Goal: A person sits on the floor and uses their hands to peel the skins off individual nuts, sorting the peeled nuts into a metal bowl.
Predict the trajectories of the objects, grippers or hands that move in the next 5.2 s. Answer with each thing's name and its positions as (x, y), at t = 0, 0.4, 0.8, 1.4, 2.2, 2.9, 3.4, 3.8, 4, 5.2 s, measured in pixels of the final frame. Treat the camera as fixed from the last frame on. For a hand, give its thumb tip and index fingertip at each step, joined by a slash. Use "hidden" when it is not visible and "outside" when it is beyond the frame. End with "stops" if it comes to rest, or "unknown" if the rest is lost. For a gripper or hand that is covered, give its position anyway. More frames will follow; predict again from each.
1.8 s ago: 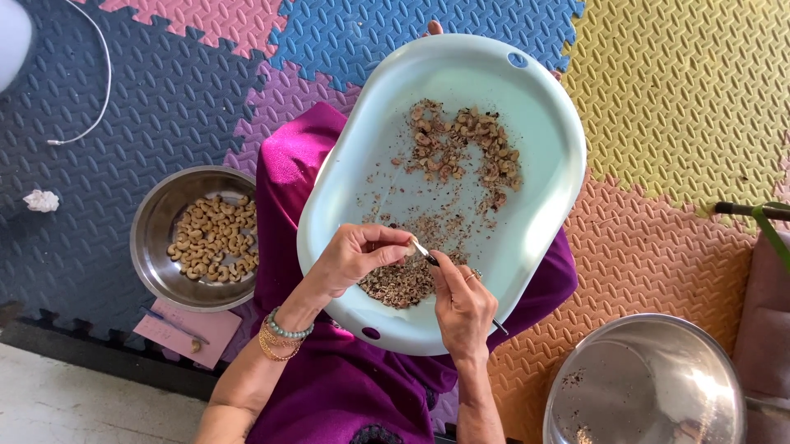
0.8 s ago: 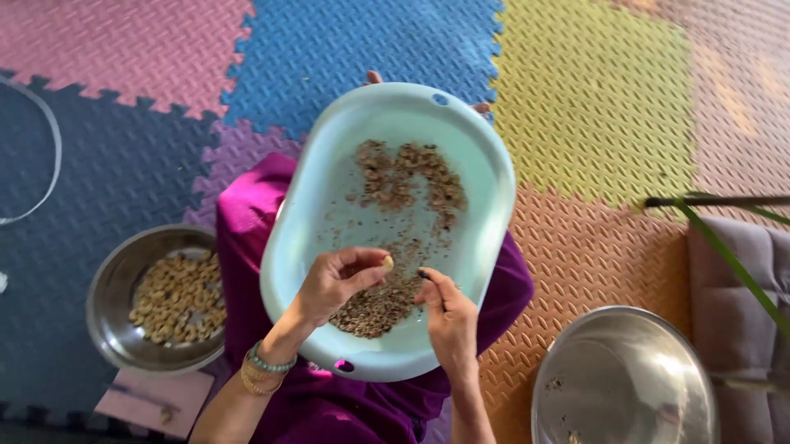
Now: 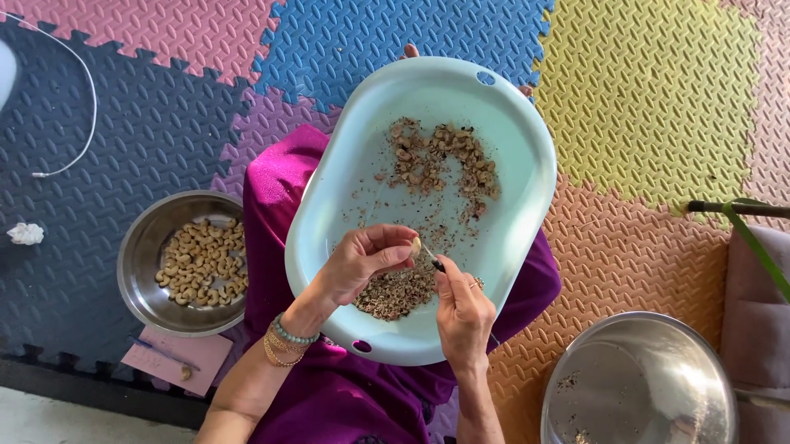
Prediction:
small black-handled knife: (439, 265) (433, 267) (430, 270) (431, 267) (431, 273) (430, 271) (429, 280) (426, 279) (427, 278) (431, 268)
cashew nut: (415, 245) (418, 247) (416, 247) (416, 257) (412, 252) (413, 260) (410, 258) (408, 255) (409, 256) (417, 270)
left hand: (403, 254)/(413, 237) (405, 258)/(417, 237) (405, 258)/(415, 238) (404, 269)/(413, 250) (402, 258)/(407, 246) (403, 260)/(414, 252) (400, 270)/(411, 250) (401, 268)/(407, 251) (402, 270)/(407, 252) (412, 286)/(415, 268)
right hand: (439, 277)/(443, 255) (435, 276)/(439, 257) (435, 280)/(437, 260) (435, 274)/(440, 256) (434, 281)/(433, 263) (430, 279)/(427, 264) (430, 289)/(431, 270) (427, 288)/(429, 269) (429, 286)/(431, 267) (431, 277)/(435, 259)

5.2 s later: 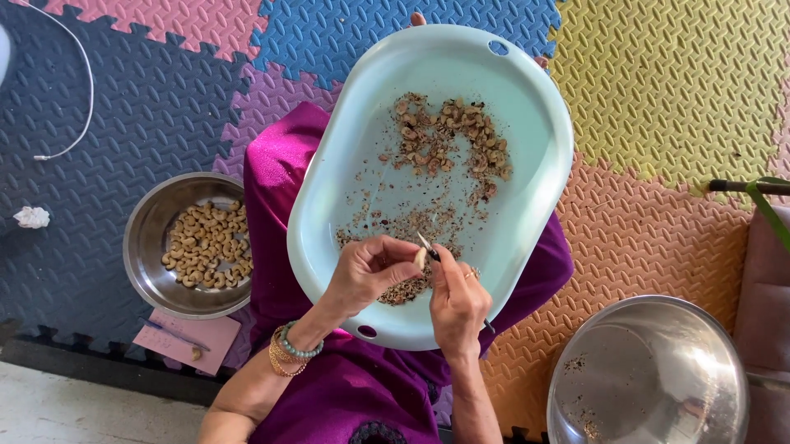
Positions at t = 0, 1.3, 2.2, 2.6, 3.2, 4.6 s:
cashew nut: (420, 258) (410, 243) stops
left hand: (414, 274)/(417, 256) (403, 258)/(409, 238) (406, 257)/(412, 234) (403, 257)/(408, 231) (402, 257)/(407, 234) (402, 258)/(407, 237)

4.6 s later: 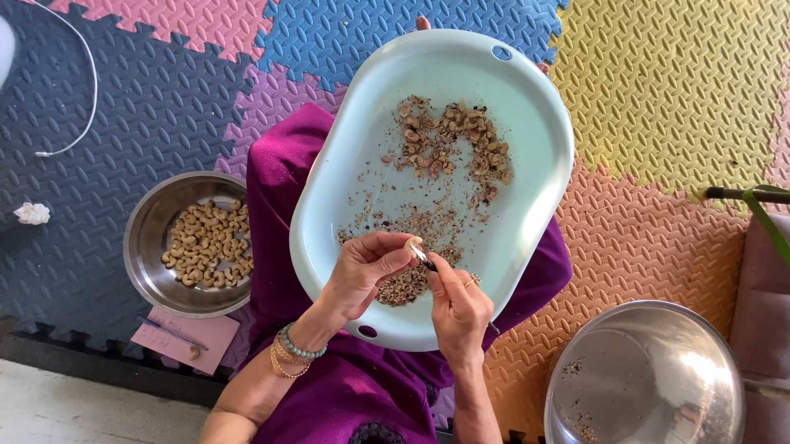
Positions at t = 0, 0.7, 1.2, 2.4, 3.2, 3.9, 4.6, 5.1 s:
cashew nut: (412, 243) (416, 245) (412, 244) (406, 247) (402, 245) (402, 246) (224, 233) hidden
left hand: (404, 259)/(409, 239) (410, 263)/(412, 243) (404, 260)/(406, 232) (398, 255)/(401, 235) (404, 260)/(407, 242) (403, 260)/(408, 244) (223, 247)/(222, 226) (368, 162)/(377, 144)

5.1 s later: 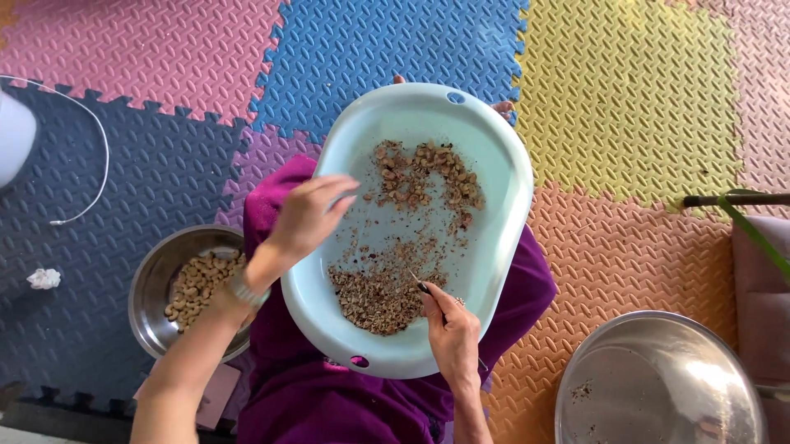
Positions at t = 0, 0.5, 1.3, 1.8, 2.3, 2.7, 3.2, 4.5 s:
small black-handled knife: (423, 287) (432, 289) (437, 271) (429, 283) (425, 291) (424, 296) (421, 299) (415, 284)
cashew nut: hidden hidden (418, 262) (401, 266) stops
left hand: (351, 200)/(358, 183) (406, 162)/(412, 152) (403, 267)/(412, 254) (394, 287)/(407, 251) (398, 294)/(413, 258) (398, 289)/(410, 255) (396, 295)/(409, 260) (395, 290)/(399, 256)
right hand: (425, 302)/(428, 281) (429, 304)/(434, 284) (414, 272)/(425, 251) (425, 294)/(424, 273) (425, 304)/(423, 284) (423, 306)/(421, 286) (422, 308)/(419, 287) (420, 286)/(422, 273)

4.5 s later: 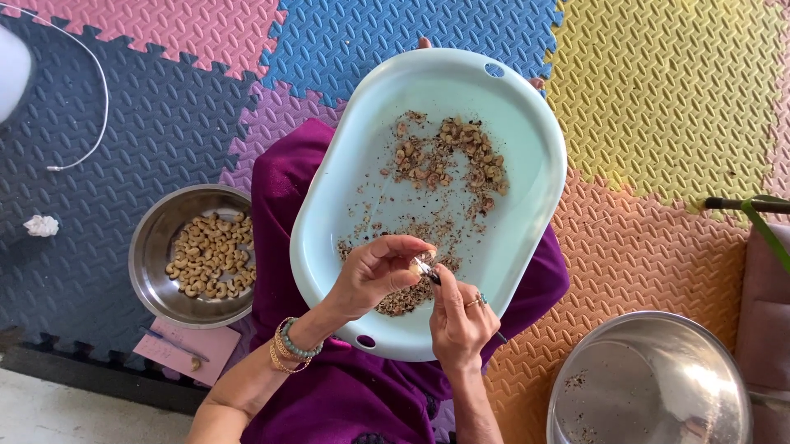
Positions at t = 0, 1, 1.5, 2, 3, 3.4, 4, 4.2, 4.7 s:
cashew nut: (421, 261) (419, 257) (413, 248) (426, 266) (415, 249) stops
left hand: (416, 283)/(424, 247) (411, 278)/(418, 240) (411, 266)/(412, 225) (425, 276)/(437, 249) (405, 259)/(418, 231) (405, 259)/(416, 237) stops
right hand: (439, 278)/(444, 265) (432, 282)/(433, 264) (445, 277)/(440, 262) (426, 275)/(431, 262) (436, 290)/(435, 269) (436, 288)/(435, 268) (433, 286)/(431, 268) (432, 287)/(431, 269) (434, 286)/(425, 273)

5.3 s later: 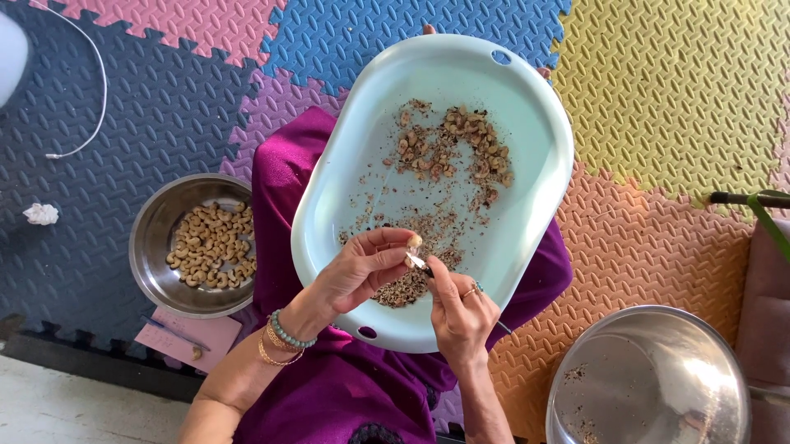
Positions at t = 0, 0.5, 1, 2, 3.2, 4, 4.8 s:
left hand: (398, 254)/(407, 234) (401, 251)/(413, 231) (407, 274)/(417, 236) (399, 244)/(410, 233) (400, 251)/(407, 235) stops

